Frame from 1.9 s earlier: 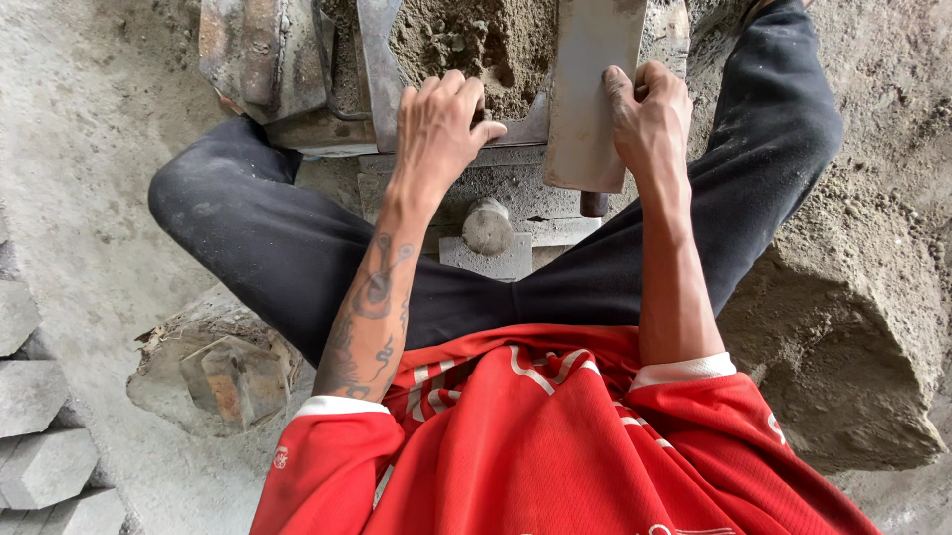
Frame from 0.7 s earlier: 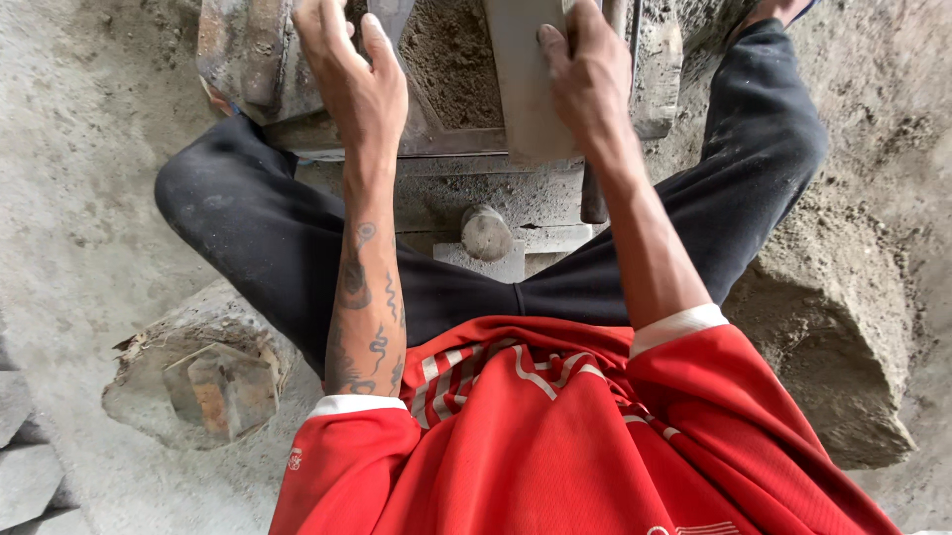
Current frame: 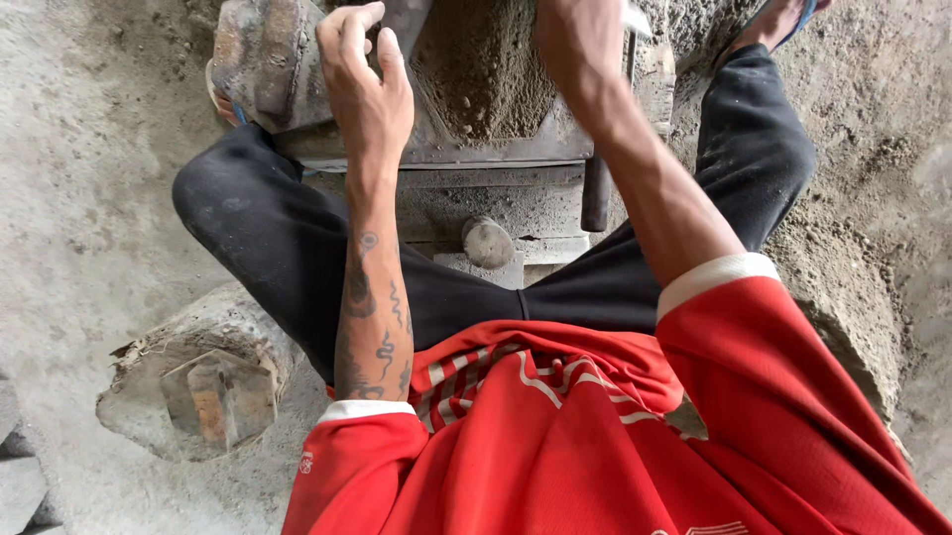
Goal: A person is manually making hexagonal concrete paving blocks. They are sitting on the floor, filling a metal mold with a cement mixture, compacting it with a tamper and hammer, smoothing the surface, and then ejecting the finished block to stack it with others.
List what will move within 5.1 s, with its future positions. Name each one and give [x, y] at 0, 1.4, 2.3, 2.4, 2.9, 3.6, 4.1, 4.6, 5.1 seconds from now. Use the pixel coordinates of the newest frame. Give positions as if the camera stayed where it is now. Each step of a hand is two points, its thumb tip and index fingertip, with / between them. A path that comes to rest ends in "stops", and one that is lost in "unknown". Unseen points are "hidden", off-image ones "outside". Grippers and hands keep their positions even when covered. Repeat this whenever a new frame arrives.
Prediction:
flat metal scraper plate: hidden [582, 97] [808, 308] [812, 329] [787, 326] [769, 325] stops
left hand: [382, 37]/[383, 18] [451, 46]/outside outside/[930, 221] outside/[925, 265] [784, 287]/[755, 277] [870, 245]/[868, 233] [409, 50]/[386, 16] [414, 56]/[382, 3] outside

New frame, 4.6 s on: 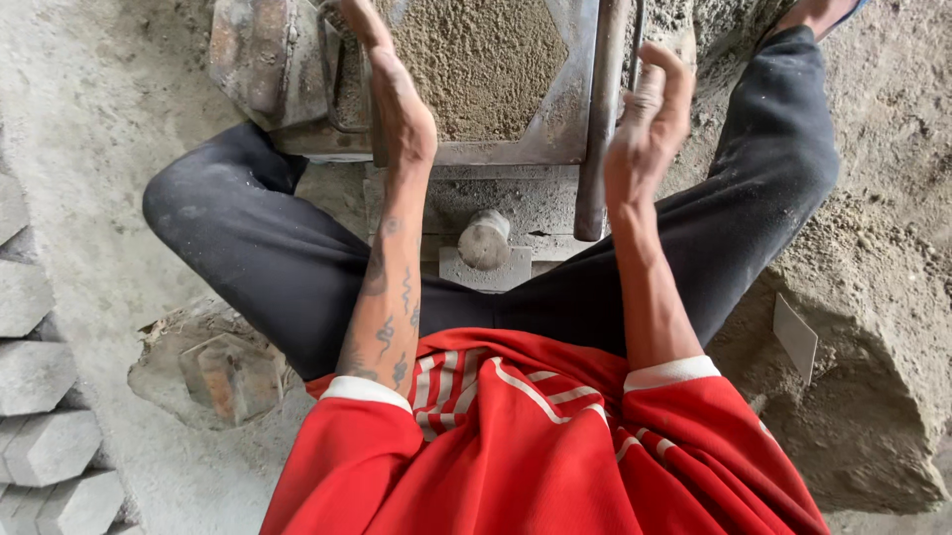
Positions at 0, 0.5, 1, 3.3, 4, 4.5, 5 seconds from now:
left hand: [382, 61]/[350, 6] outside outside [394, 35]/outside outside [397, 50]/outside [286, 35]/[276, 14]
right hand: [653, 83]/[642, 60] outside outside [532, 37]/outside outside [559, 39]/outside [439, 142]/[500, 36]

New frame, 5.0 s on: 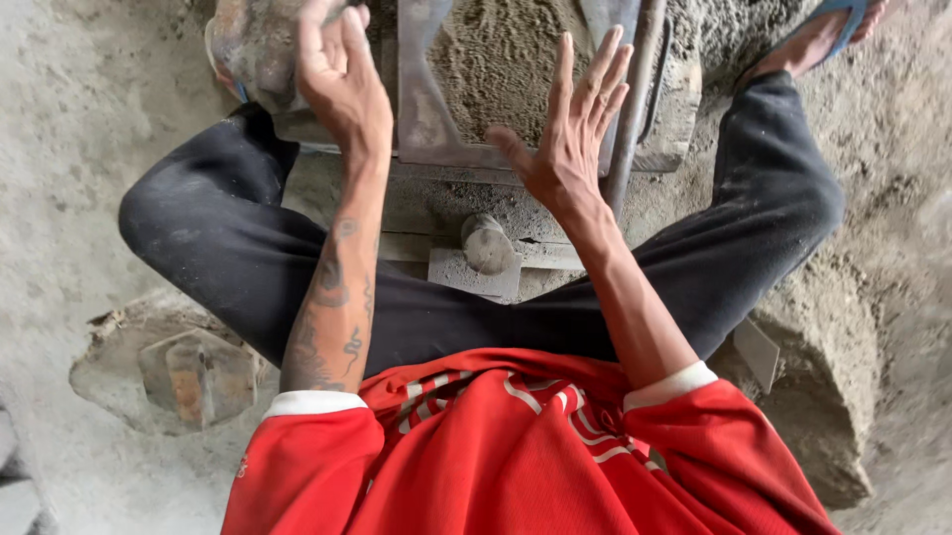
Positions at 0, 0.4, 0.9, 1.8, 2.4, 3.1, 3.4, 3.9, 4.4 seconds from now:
hexagonal metal tamper with handle: [265, 48] [265, 48] outside [448, 48] [529, 59] [520, 37] [530, 42] [510, 70] [510, 70]
long metal rod: [635, 104] [635, 104] [635, 104] [635, 104] [635, 104] [635, 104] [635, 104] [643, 111] [542, 107]
left hand: [346, 22]/outside [269, 61]/[243, 43] [262, 68]/[224, 20] [374, 66]/[410, 14] [483, 70]/[507, 20] [480, 54]/[501, 19] [481, 73]/[507, 23] [471, 98]/[448, 14] [472, 111]/[444, 25]
right hand: [484, 147]/[561, 51] [356, 23]/outside outside [467, 84]/[486, 10] [537, 94]/[568, 33] [540, 90]/[564, 35] [559, 90]/[594, 42] [641, 160]/[608, 203] [540, 142]/[524, 201]

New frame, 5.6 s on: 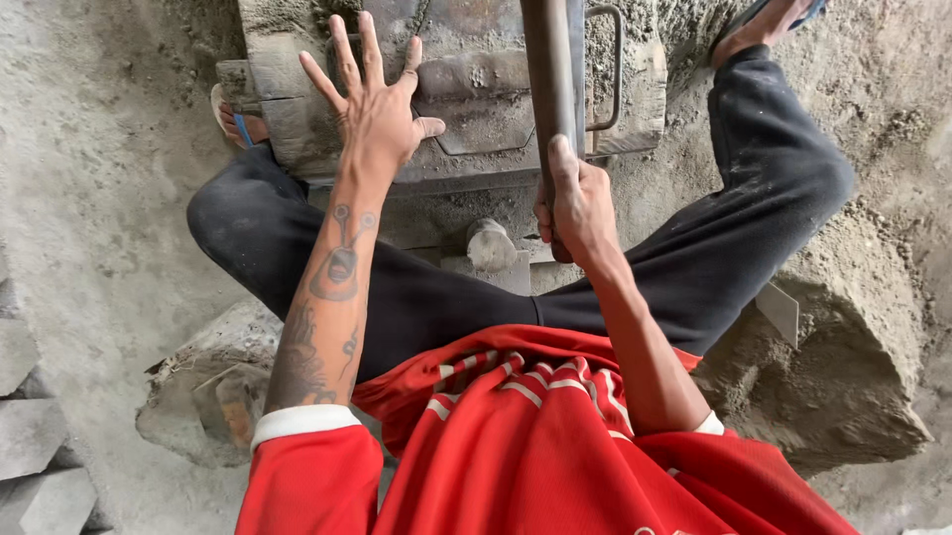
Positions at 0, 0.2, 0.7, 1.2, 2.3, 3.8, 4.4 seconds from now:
long metal rod: [553, 97] [535, 113] [512, 114] [468, 136] [555, 173] [526, 131] [695, 75]
left hand: [447, 133]/[421, 50] [446, 127]/[418, 47] [446, 129]/[421, 49] [450, 135]/[410, 55] [453, 135]/[415, 49] [456, 127]/[415, 52] [646, 40]/[645, 22]
right hand: [554, 151]/[538, 207] [554, 146]/[540, 207] [525, 132]/[519, 193] [484, 169]/[488, 219] [571, 215]/[572, 290] [547, 157]/[532, 220] [705, 99]/[671, 140]

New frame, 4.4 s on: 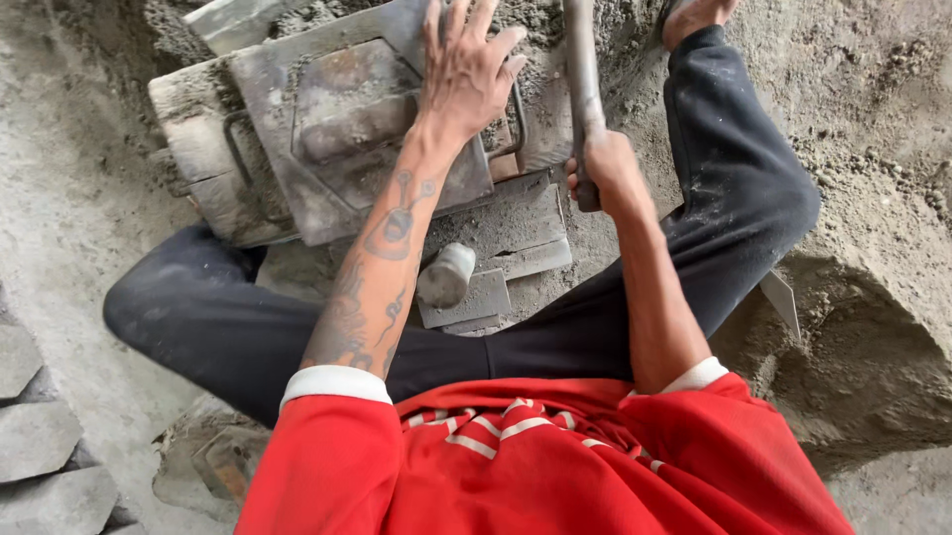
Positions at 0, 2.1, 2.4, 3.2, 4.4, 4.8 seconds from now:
hexagonal metal tamper with handle: [359, 128] [407, 242] [425, 317] [433, 298] stops
long metal rod: [585, 89] [536, 206] stops
square metal mold with side handles: [361, 125] [415, 241] [427, 308] [434, 288] [448, 232] [425, 226]
left hand: [518, 65]/[514, 46] [294, 248]/[296, 262] [294, 309]/[327, 323] [307, 285]/[332, 310] [365, 254]/[371, 268] [341, 254]/[347, 259]

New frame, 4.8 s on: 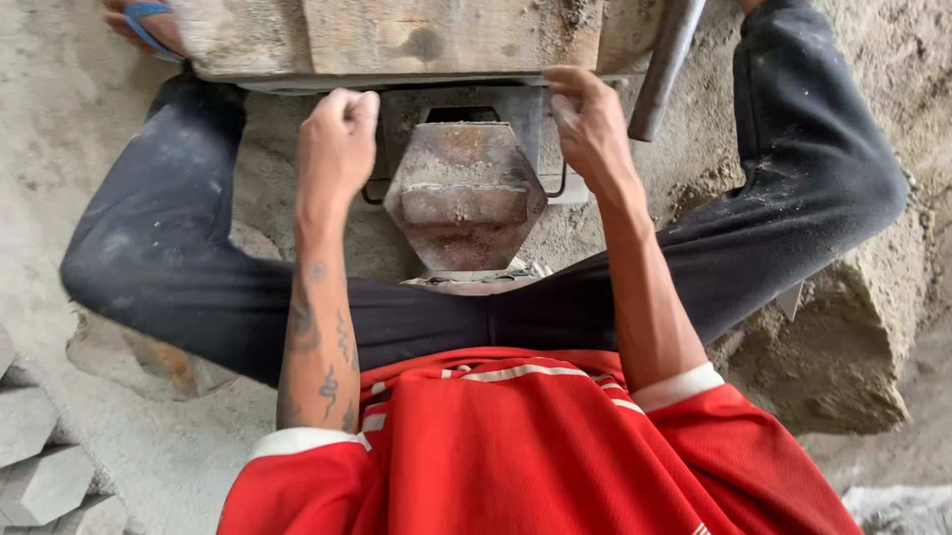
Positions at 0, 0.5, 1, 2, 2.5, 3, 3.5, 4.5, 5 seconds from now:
hexagonal metal tamper with handle: [464, 201] [464, 194] [463, 193] [463, 195] [465, 195] [465, 194] [463, 194] outside outside
left hand: [372, 110]/[373, 122] [457, 244]/[444, 197] [447, 231]/[446, 200] [442, 227]/[446, 203] [449, 239]/[439, 189] [450, 242]/[437, 186] [446, 236]/[439, 194] [203, 9]/outside outside
right hand: [556, 108]/[545, 80] [478, 237]/[474, 189] [469, 244]/[472, 195] [464, 243]/[471, 197] [485, 245]/[488, 192] [474, 243]/[483, 192] [474, 243]/[482, 194] outside unknown

